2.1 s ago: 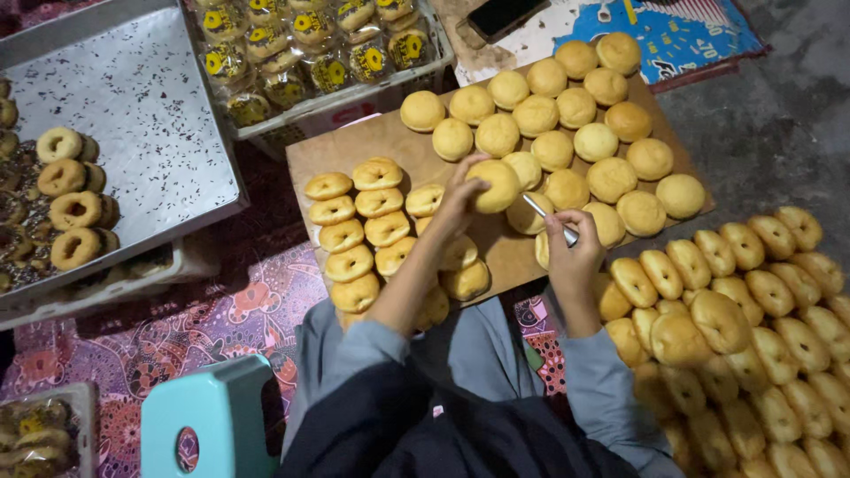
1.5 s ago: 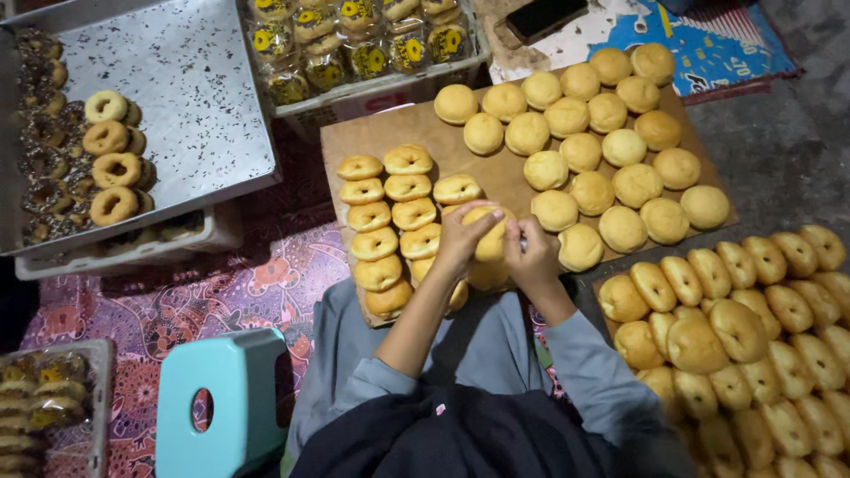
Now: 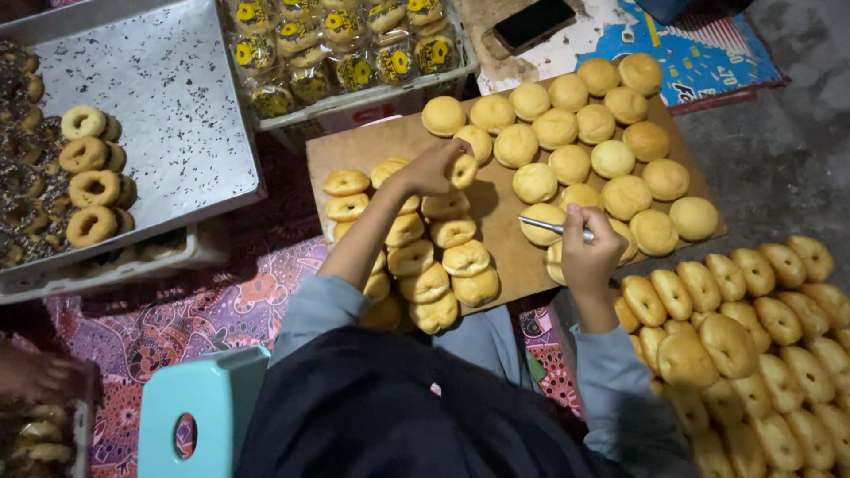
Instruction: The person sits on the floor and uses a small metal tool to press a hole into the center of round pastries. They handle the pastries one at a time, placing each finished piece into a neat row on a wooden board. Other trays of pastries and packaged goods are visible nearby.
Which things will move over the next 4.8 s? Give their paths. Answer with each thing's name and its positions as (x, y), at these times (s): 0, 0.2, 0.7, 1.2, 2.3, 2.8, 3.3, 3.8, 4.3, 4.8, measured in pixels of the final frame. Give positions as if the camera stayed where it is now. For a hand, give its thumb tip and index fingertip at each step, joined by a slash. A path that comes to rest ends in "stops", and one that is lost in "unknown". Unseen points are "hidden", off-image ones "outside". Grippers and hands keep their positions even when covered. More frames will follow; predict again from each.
small metal tool: (554, 228) (557, 231) (560, 233) (549, 218) hidden (486, 240) (523, 219) (597, 231) (591, 260) (505, 252)
round golden pastry: (461, 170) (453, 173) (436, 176) stops
round golden pastry: (474, 142) (474, 142) (474, 142) (494, 160) (454, 253) (455, 248) (468, 204) (440, 149) (432, 150) (432, 150)
round golden pastry: (444, 116) (444, 116) (444, 116) (444, 116) (444, 116) (444, 116) (444, 116) (444, 116) (456, 110) (442, 223)
left hand: (463, 197)/(473, 154) (445, 188)/(463, 162) (466, 141)/(449, 138) (476, 143)/(476, 133) (446, 230)/(452, 221) (444, 222)/(452, 215) (467, 232)/(466, 178) (427, 167)/(445, 139) (463, 119)/(437, 98) (419, 205)/(427, 194)
right hand: (572, 206)/(571, 220) (574, 209)/(572, 223) (576, 211)/(572, 221) (560, 209)/(560, 213) (470, 222)/(479, 237) (472, 217)/(476, 234) (542, 199)/(540, 196) (624, 210)/(614, 223) (614, 243)/(602, 257) (507, 252)/(513, 249)

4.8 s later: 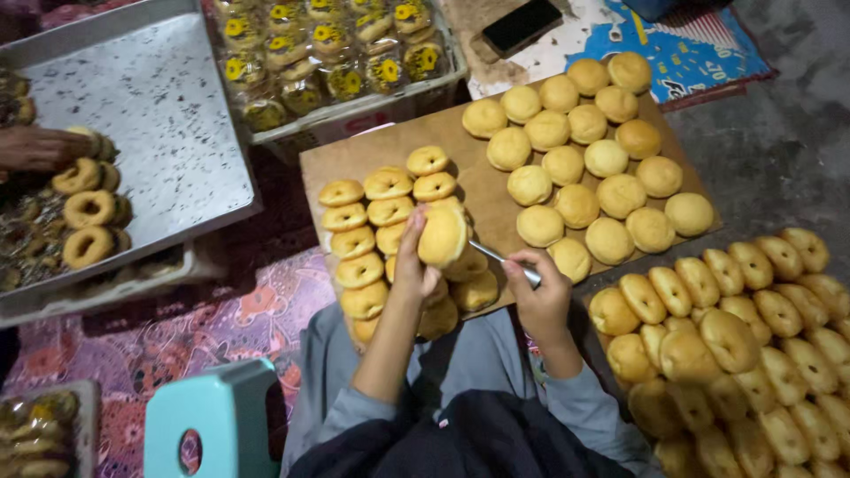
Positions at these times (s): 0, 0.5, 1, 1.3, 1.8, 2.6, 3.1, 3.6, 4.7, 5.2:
small metal tool: (505, 263) (469, 323) (488, 321) (477, 314) (510, 322) (668, 356) (668, 363) (651, 340) (549, 330) (544, 326)
round golden pastry: (442, 235) (432, 324) (453, 333) (450, 329) (480, 338) (536, 286) stops
round golden pastry: (567, 260) (567, 260) (567, 260) (567, 260) (567, 260) (567, 260) (577, 269) (599, 294) (510, 330) (508, 325)
left hand: (420, 218)/(427, 208) (440, 301)/(443, 287) (445, 303)/(452, 294) (432, 299)/(440, 292) (480, 311)/(483, 301) (524, 304)/(542, 270) (578, 276)/(566, 246) (613, 289)/(603, 261) (514, 305)/(515, 295) (510, 299)/(512, 291)
right hand: (507, 263)/(513, 260) (452, 311)/(459, 316) (474, 300)/(477, 305) (458, 297)/(463, 302) (499, 303)/(500, 309) (699, 340)/(686, 349) (698, 349)/(683, 361) (665, 336)/(665, 339) (547, 307)/(545, 309) (533, 302)/(532, 308)

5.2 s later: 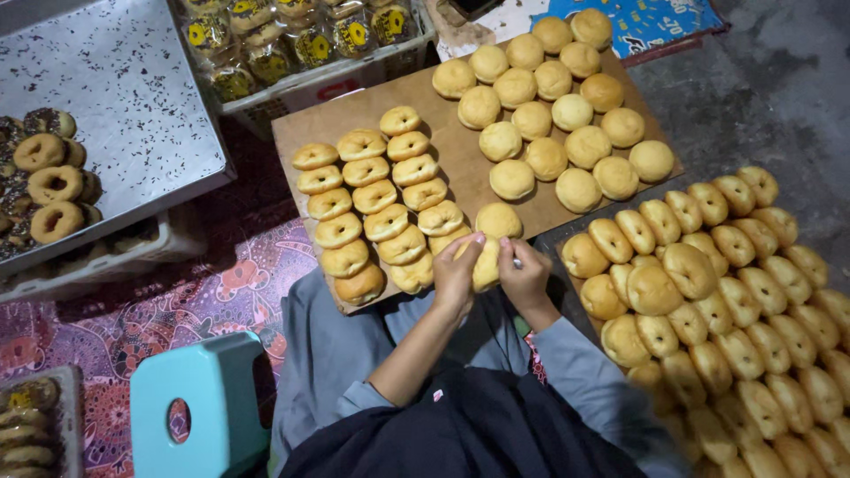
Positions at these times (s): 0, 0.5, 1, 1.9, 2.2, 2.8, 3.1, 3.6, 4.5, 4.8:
small metal tool: (515, 262) (568, 240) (583, 255) (516, 238) (515, 244) (514, 231) (524, 222) (595, 220) (556, 206) (496, 229)
round golden pastry: (481, 262) (500, 210) (488, 198) stops
round golden pastry: (511, 178) (511, 178) (511, 178) (482, 219) (480, 239) (479, 240) (490, 221) (478, 175) (472, 176) (470, 176)
round golden pastry: (501, 141) (501, 141) (501, 141) (501, 141) (501, 141) (501, 141) (501, 141) (501, 141) (487, 173) (451, 217)
left hand: (482, 240)/(484, 235) (494, 230)/(510, 188) (509, 183)/(487, 182) (480, 198)/(487, 192) (484, 213)/(489, 206) (468, 213)/(478, 208) (509, 238)/(492, 205) (472, 196)/(490, 164) (463, 159)/(477, 152) (435, 195)/(445, 184)
right hand: (504, 240)/(504, 246) (583, 223)/(577, 237) (602, 237)/(593, 249) (522, 225)/(526, 232) (506, 223)/(505, 235) (494, 215)/(494, 221) (511, 205)/(514, 224) (617, 198)/(610, 214) (562, 206)/(562, 207) (502, 223)/(507, 225)

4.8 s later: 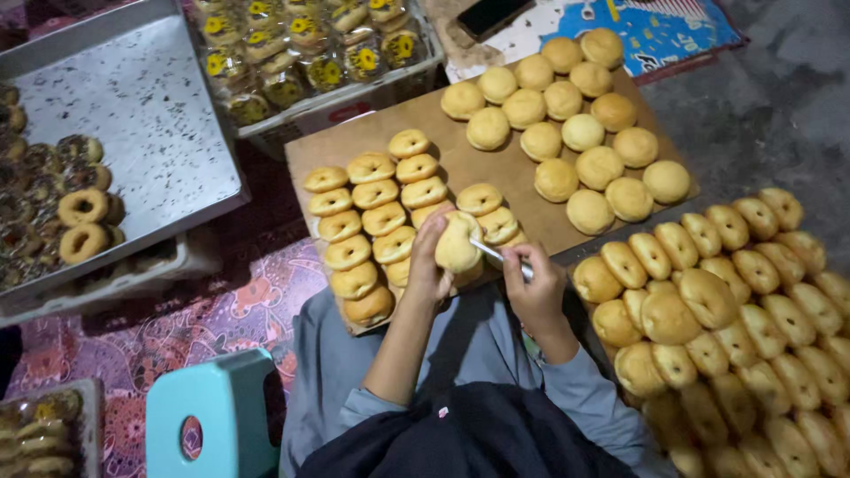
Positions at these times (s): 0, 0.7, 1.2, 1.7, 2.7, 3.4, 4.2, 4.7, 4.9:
small metal tool: (501, 258) (501, 265) (516, 257) (590, 237) (576, 224) (478, 284) (487, 264) (528, 211) (559, 187)
round golden pastry: (457, 243) (471, 267) (483, 262) (483, 175) hidden (471, 173) stops
round golden pastry: (487, 129) (487, 129) (487, 129) (487, 129) (511, 140) (437, 275) (453, 282) (499, 220) (482, 154)
left hand: (441, 222)/(452, 210) (457, 246)/(464, 236) (475, 241)/(476, 231) (483, 197)/(494, 152) (503, 133)/(493, 117) (445, 263)/(443, 245) (448, 253)/(457, 251) (496, 257)/(494, 198) (482, 179)/(492, 132)
right hand: (507, 251)/(512, 253) (488, 241)/(493, 249) (505, 234)/(507, 240) (609, 218)/(602, 228) (582, 219)/(585, 225) (473, 267)/(480, 275) (467, 250)/(469, 259) (518, 189)/(519, 199) (582, 165)/(575, 178)

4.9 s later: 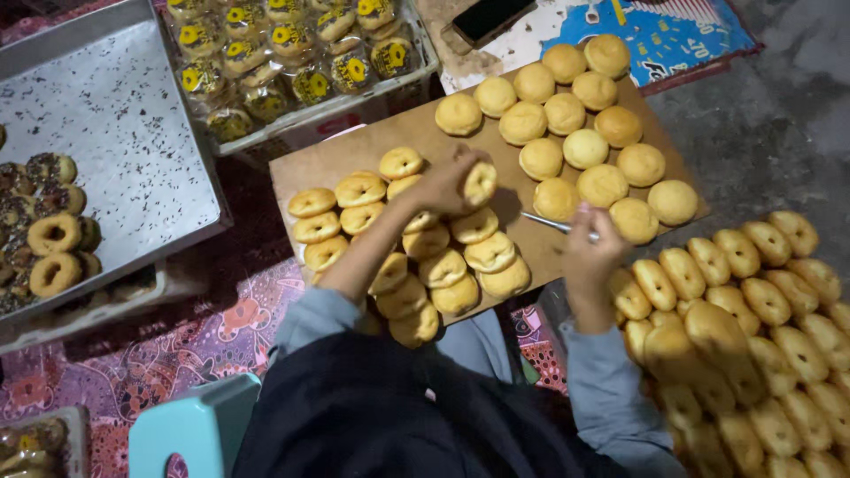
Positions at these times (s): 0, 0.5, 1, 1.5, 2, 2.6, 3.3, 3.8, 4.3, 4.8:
small metal tool: (559, 226) (603, 235) (556, 210) (492, 250) (489, 289) (493, 269) (567, 208) (678, 280) (661, 302) (564, 300)
round golden pastry: (478, 183) (461, 169) stops
round golden pastry: (458, 114) (463, 104) (489, 114) (450, 237) (453, 296) (463, 284) (471, 134) (460, 137) (449, 139) (449, 139)
round golden pastry: (555, 199) (555, 199) (555, 199) (555, 199) (555, 199) (555, 199) (555, 199) (555, 199) (572, 198) (505, 267)
left hand: (478, 208)/(489, 159) (468, 129)/(448, 120) (487, 112)/(471, 92) (442, 222)/(444, 203) (453, 267)/(461, 261) (458, 250)/(467, 247) (467, 162)/(470, 117) (490, 151)/(492, 108) (587, 201)/(558, 174) (501, 252)/(511, 234)
right hand: (583, 205)/(576, 216) (632, 215)/(616, 229) (569, 201)/(569, 204) (500, 245)/(505, 244) (478, 265)/(486, 282) (468, 257)/(471, 269) (588, 184)/(586, 198) (719, 265)/(695, 276) (689, 295)/(675, 296) (572, 295)/(576, 298)

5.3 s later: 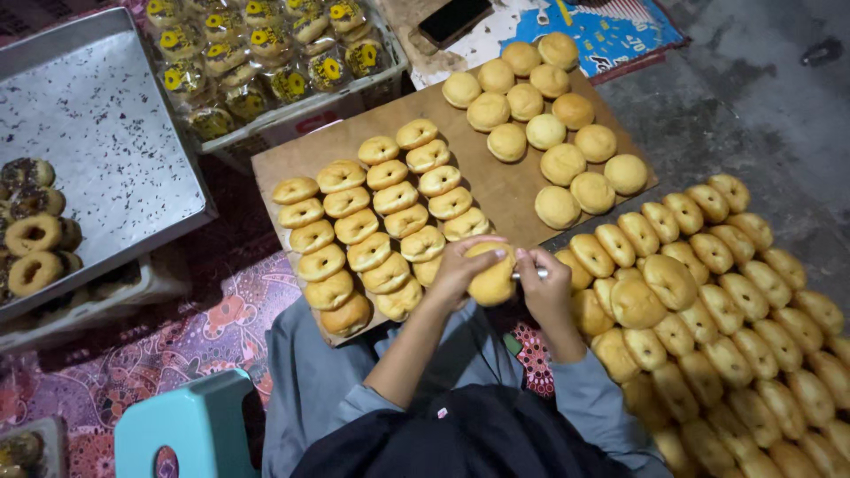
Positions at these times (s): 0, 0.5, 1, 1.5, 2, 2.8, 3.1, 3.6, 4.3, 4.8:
small metal tool: (531, 274) (523, 267) (518, 271) (543, 256) (654, 268) (639, 287) (592, 251) (528, 283) (539, 272) (563, 252)
round golden pastry: (491, 274) (482, 271) (486, 278) (513, 260) (525, 219) stops
round golden pastry: (556, 207) (556, 207) (556, 207) (556, 207) (556, 207) (568, 210) (531, 215) (492, 274) (503, 270) (530, 248)
left hand: (500, 255)/(503, 244) (485, 250)/(485, 241) (487, 254)/(492, 252) (529, 292)/(517, 241) (521, 237)/(537, 197) (579, 214)/(564, 185) (519, 197)/(526, 189) (500, 252)/(501, 245) (495, 242)/(501, 240) (549, 263)/(539, 229)
right hand: (519, 252)/(518, 269) (510, 246)/(512, 252) (511, 250)/(512, 257) (531, 235)/(534, 250) (687, 251)/(673, 262) (666, 273)/(652, 286) (595, 255)/(598, 253) (514, 262)/(519, 267) (528, 252)/(527, 258) (557, 230)/(555, 243)

